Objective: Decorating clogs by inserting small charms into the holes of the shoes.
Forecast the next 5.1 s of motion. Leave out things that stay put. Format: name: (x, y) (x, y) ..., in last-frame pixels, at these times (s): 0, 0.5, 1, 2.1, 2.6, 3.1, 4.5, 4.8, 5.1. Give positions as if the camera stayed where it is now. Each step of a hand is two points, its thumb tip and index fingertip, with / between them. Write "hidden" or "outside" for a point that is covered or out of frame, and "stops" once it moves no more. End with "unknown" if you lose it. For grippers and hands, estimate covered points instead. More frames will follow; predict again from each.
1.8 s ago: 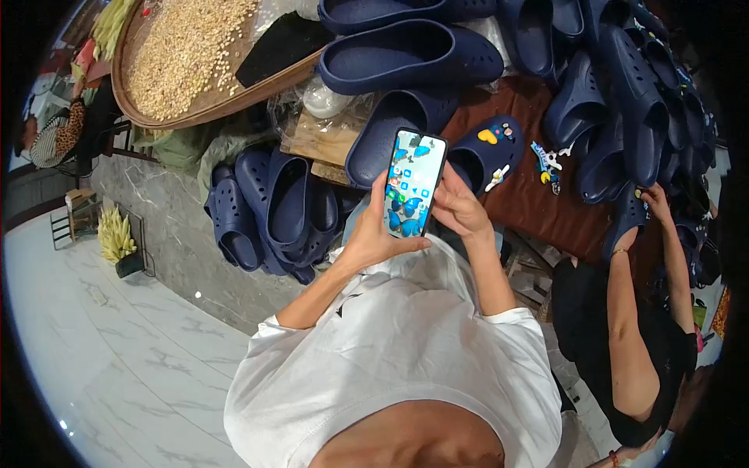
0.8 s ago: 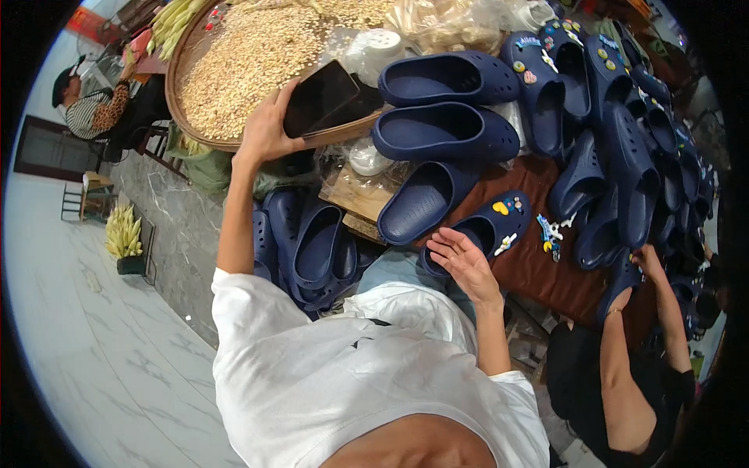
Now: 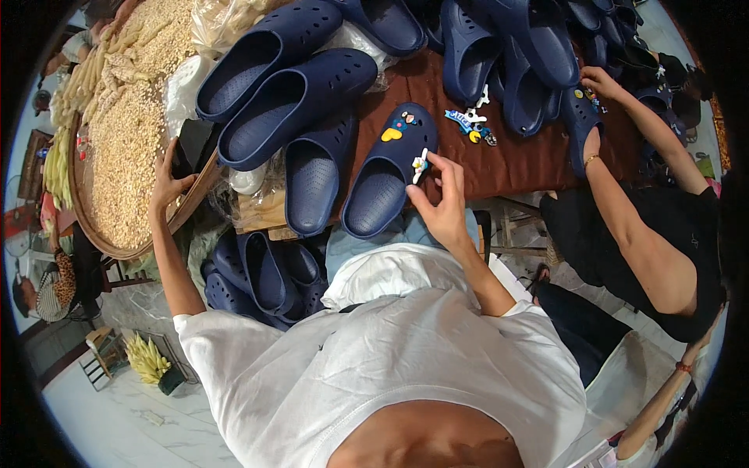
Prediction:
blue lettering charm: (456, 117) (456, 117) (457, 119) (416, 124) (416, 129) (415, 131) hidden hidden (411, 130)
left hand: (191, 178)/(176, 137) (174, 186)/(161, 163) (409, 234)/(403, 202) (411, 164)/(410, 152) (411, 165)/(410, 154) (408, 166)/(409, 159) (414, 167)/(412, 154) stops
right hand: (413, 187)/(429, 157) (403, 193)/(414, 149) (461, 137)/(467, 123) (420, 135)/(422, 123) (420, 137)/(423, 134) (415, 141)/(425, 121) (399, 123)/(399, 111) (398, 118)/(396, 112) (414, 116)/(412, 104)

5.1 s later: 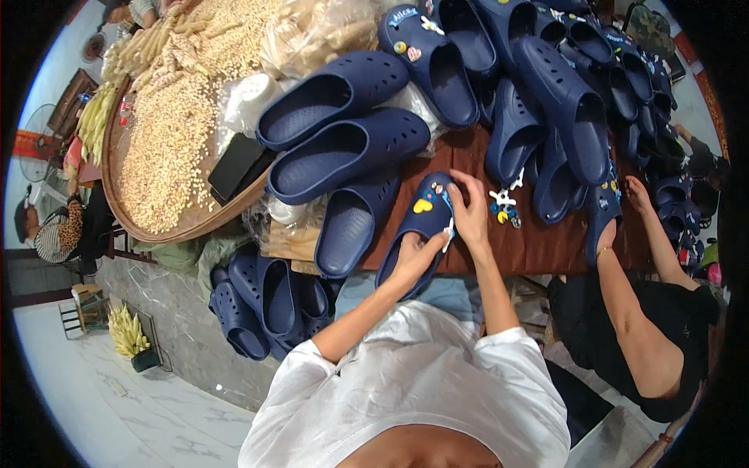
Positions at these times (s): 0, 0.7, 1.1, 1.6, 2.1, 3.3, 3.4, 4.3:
navy clog with a yellow heart charm: (421, 227) (449, 138) (429, 13) (398, 36) (398, 36) hidden hidden hidden
blue lettering charm: (447, 200) (465, 90) outside hidden hidden hidden hidden hidden
navy clog: (331, 98) (331, 98) (331, 98) (331, 98) (333, 92) (416, 241) (410, 240) (409, 229)
white long-eared charm with a blue hat: (517, 179) (517, 179) (517, 179) (517, 179) (517, 179) (517, 179) (504, 188) (440, 193)
left hand: (445, 235)/(442, 225) (446, 168)/(447, 139) (333, 146)/(332, 120) (338, 113)/(331, 93) (322, 91)/(320, 84) (408, 268)/(407, 262) (412, 264)/(410, 258) (415, 226)/(426, 209)
right hand: (452, 186)/(453, 174) (437, 230)/(446, 207) (443, 55)/(443, 62) (456, 115)/(451, 106) (479, 219)/(490, 202) (490, 197)/(502, 186) (490, 198)/(497, 188) (442, 206)/(441, 195)

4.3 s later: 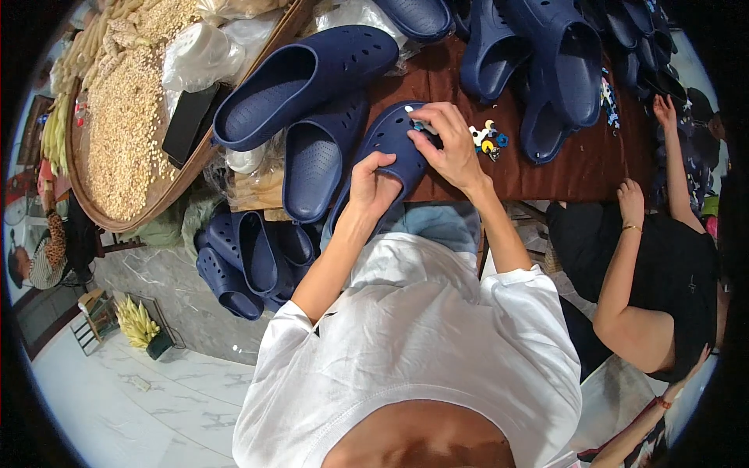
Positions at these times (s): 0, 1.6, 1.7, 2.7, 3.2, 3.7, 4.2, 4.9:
navy clog: (384, 158) (381, 190) (380, 190) (382, 188) (383, 186) (384, 178) stops
white long-eared charm with a blue hat: (413, 112) (432, 156) (429, 155) (410, 151) (404, 147) (404, 135) stops
white long-eared charm with yellow detail: (482, 135) (482, 135) (482, 135) (482, 135) (482, 135) (482, 135) (467, 143) (413, 170)
left hand: (391, 154)/(403, 133) (407, 210)/(407, 198) (405, 208)/(407, 196) (395, 196)/(399, 176) (386, 187)/(393, 162) (365, 160)/(381, 155) (404, 186)/(393, 168) (405, 192)/(396, 171)
right hand: (420, 129)/(418, 116) (433, 157)/(428, 129) (432, 155)/(426, 129) (415, 165)/(426, 159) (425, 158)/(428, 152) (473, 147)/(479, 133) (479, 143)/(479, 136) (424, 163)/(424, 161)

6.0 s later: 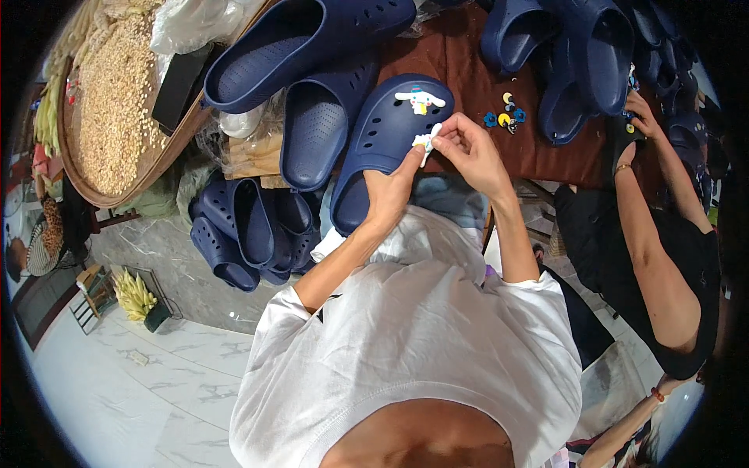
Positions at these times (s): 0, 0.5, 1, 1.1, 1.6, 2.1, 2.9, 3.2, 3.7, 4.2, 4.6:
navy clog: (390, 145) (391, 144) (390, 143) (390, 141) (393, 134) (387, 150) (379, 152) (378, 152) (380, 155) (382, 163) (373, 174)
white long-eared charm with a blue hat: (420, 99) (425, 106) (421, 99) (421, 96) (420, 95) hidden hidden hidden (458, 129) hidden hidden
white long-eared charm with yellow detail: (427, 143) (430, 150) (426, 142) (426, 139) (427, 136) (440, 167) hidden hidden hidden (457, 157) hidden
blue flower charm: (490, 119) (490, 119) (490, 119) (490, 119) (489, 119) (434, 128) (411, 136) (407, 133) (408, 136) (415, 148) (414, 157)
left hand: (426, 152)/(405, 131) (422, 160)/(413, 145) (421, 156)/(411, 138) (416, 150)/(409, 135) (369, 135)/(384, 120) (399, 158)/(405, 139) (412, 148)/(403, 130) (411, 143)/(404, 128) (408, 146)/(408, 135) (411, 157)/(408, 146) (418, 173)/(410, 151)
right hand: (434, 140)/(438, 138) (433, 150)/(441, 142) (428, 143)/(434, 139) (433, 138)/(436, 135) (488, 121)/(494, 112) (448, 122)/(441, 115) (424, 134)/(421, 127) (423, 145)/(418, 125) (426, 162)/(416, 127) (429, 150)/(435, 129) (419, 150)/(424, 139)

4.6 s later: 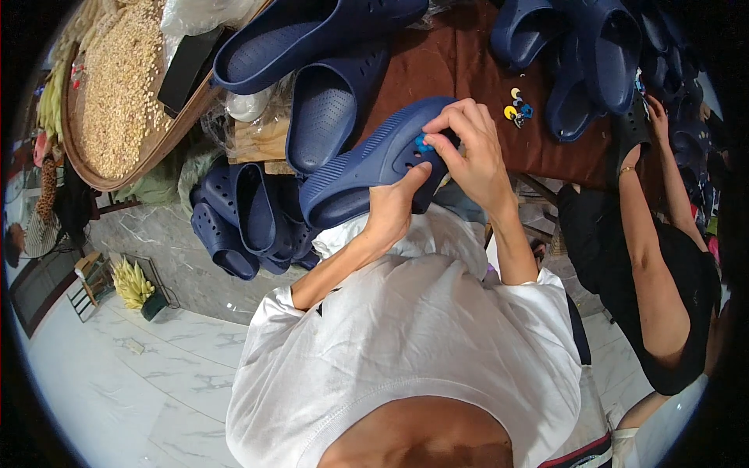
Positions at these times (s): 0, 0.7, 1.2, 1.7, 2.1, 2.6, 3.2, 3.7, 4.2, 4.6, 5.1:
navy clog: (380, 161) (385, 155) (398, 151) (401, 151) (398, 146) (400, 147) (399, 146) (399, 146) (415, 147) (417, 147) (422, 147)
blue flower charm: (423, 144) (418, 132) (419, 127) (421, 127) (423, 127) (421, 129) (424, 131) (417, 132) (422, 120) (416, 120) (420, 131)
black cartoon charm: (518, 121) (518, 121) (518, 122) (508, 124) (414, 135) (416, 146) (414, 143) (406, 141) (413, 132) (405, 131) (411, 145)
left hand: (426, 162)/(418, 140) (414, 155)/(413, 141) (406, 158)/(412, 140) (398, 152)/(412, 140) (396, 143)/(411, 140) (405, 140)/(410, 139) (412, 145)/(411, 140) (408, 144)/(411, 140) (396, 127)/(410, 127) (389, 128)/(404, 124) (406, 136)/(408, 133)
right hand: (428, 139)/(433, 128) (427, 137)/(424, 125) (515, 126)/(521, 114) (509, 129)/(509, 119) (426, 154)/(416, 142) (429, 159)/(425, 145) (429, 153)/(430, 143) (422, 155)/(422, 145) (362, 366)/(329, 380) unknown

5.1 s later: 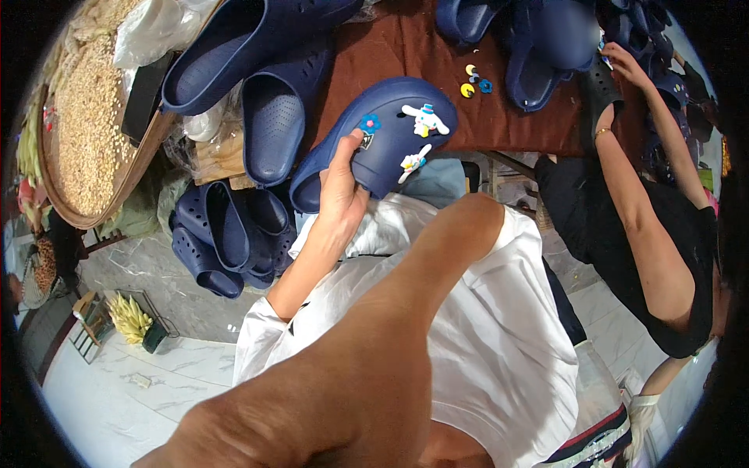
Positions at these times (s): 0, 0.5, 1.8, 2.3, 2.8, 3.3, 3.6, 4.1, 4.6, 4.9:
navy clog: (377, 140) (363, 106) (364, 129) (356, 129) stops
white long-eared charm with a blue hat: (425, 118) (415, 105) (410, 90) (424, 99) (426, 105) (425, 103) (429, 105) (429, 104) (424, 99) (420, 95)
white long-eared charm with yellow detail: (414, 163) hidden (407, 135) hidden hidden hidden hidden hidden hidden hidden
blue flower charm: (370, 123) (362, 110) (361, 100) (376, 107) (377, 114) (376, 111) (382, 115) (380, 115) (378, 115) (373, 111)
black cartoon charm: (364, 139) hidden (354, 113) (367, 121) (371, 128) (369, 124) (372, 127) (370, 130) (368, 129) (365, 124)
small pale blue charm: (474, 78) (474, 78) (477, 78) (359, 138) (359, 141) (358, 140) (362, 145) (363, 146) (363, 141) (355, 139)
left hand: (358, 131)/(362, 128) (345, 132)/(358, 118) (341, 133)/(346, 130) (353, 148)/(365, 142) (360, 144)/(369, 145) (358, 145)/(367, 147) (352, 146)/(369, 141) (360, 143)/(374, 139) (356, 141)/(370, 140) (355, 139)/(368, 137)

